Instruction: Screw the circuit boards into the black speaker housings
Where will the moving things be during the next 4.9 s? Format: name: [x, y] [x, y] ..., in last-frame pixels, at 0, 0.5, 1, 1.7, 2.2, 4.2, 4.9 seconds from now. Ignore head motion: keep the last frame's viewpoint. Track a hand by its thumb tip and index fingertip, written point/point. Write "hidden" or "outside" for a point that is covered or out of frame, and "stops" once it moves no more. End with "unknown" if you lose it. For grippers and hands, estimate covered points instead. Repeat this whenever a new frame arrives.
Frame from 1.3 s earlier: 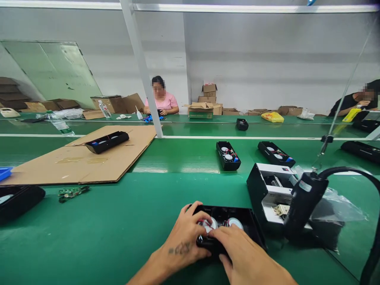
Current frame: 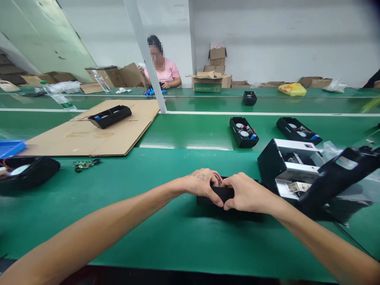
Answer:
black speaker housing: [229, 198] [230, 197] [235, 208] [231, 207] [231, 205] [228, 202] [232, 206]
black electric screwdriver: [335, 180] [335, 180] [335, 180] outside [358, 173] [278, 218] outside
left hand: [223, 210]/[208, 196] [226, 210]/[209, 197] [219, 227]/[217, 218] [224, 223]/[220, 222] [221, 216]/[220, 219] [226, 216]/[229, 213] [226, 220]/[222, 220]
right hand: [226, 210]/[228, 202] [227, 207]/[228, 204] [267, 198]/[265, 183] [362, 179]/[375, 180] [317, 169]/[323, 169] [239, 216]/[250, 206] [327, 168]/[338, 168]

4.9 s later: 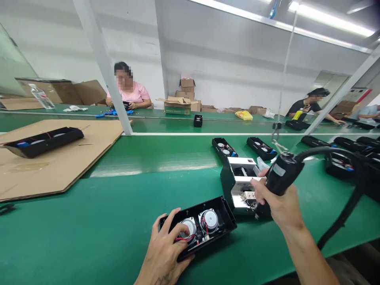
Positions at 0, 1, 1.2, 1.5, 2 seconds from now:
black electric screwdriver: [278, 182] [280, 228] [277, 225] [268, 226] [239, 225]
right hand: [252, 179]/[260, 178] [252, 220]/[253, 218] [247, 219]/[247, 218] [239, 221]/[241, 220] [223, 233]/[229, 238]

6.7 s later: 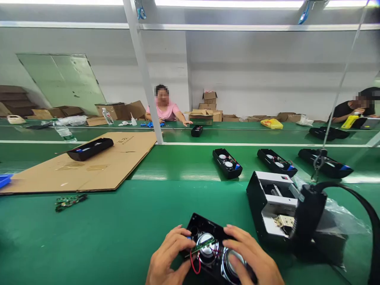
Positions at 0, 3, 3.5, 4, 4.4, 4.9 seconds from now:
black speaker housing: [215, 253] [227, 279] [229, 281] [228, 279] [219, 253] [220, 251]
green circuit board: [204, 245] outside outside hidden hidden hidden
left hand: [192, 251]/[193, 250] outside outside outside [211, 274]/[197, 255] [210, 273]/[196, 252]

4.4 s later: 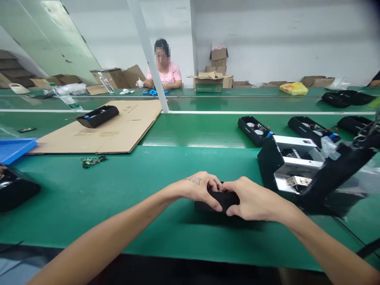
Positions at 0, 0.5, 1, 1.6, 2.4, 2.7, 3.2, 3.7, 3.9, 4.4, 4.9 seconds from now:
right hand: [230, 214]/[228, 206] [226, 213]/[231, 206] [224, 215]/[229, 207] [223, 203]/[233, 200] [230, 194]/[222, 200] [231, 193]/[227, 200] [221, 211]/[216, 202] [223, 212]/[216, 204] [222, 214]/[218, 207] [222, 209]/[230, 202] [221, 209]/[231, 200]

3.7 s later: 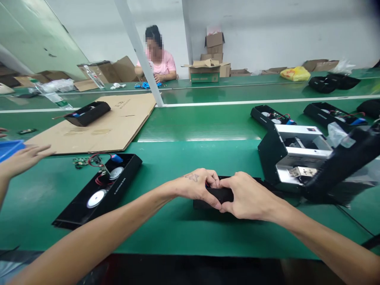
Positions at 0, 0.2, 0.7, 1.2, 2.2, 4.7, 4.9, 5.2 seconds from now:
black electric screwdriver: [344, 162] [344, 162] [344, 162] [344, 162] [353, 160] hidden hidden [329, 222]
black speaker housing: [233, 198] [232, 198] [232, 193] [232, 192] [241, 215] [250, 210] stops
left hand: [224, 214]/[210, 201] [224, 213]/[211, 202] [223, 208]/[209, 196] [223, 206]/[209, 194] [215, 235]/[218, 232] [234, 227]/[235, 228] stops
right hand: [223, 209]/[215, 200] [221, 211]/[217, 204] [221, 206]/[230, 199] [221, 206]/[231, 196] [323, 170]/[334, 157] [259, 219]/[269, 212] [265, 214]/[273, 208] [254, 219]/[266, 215]

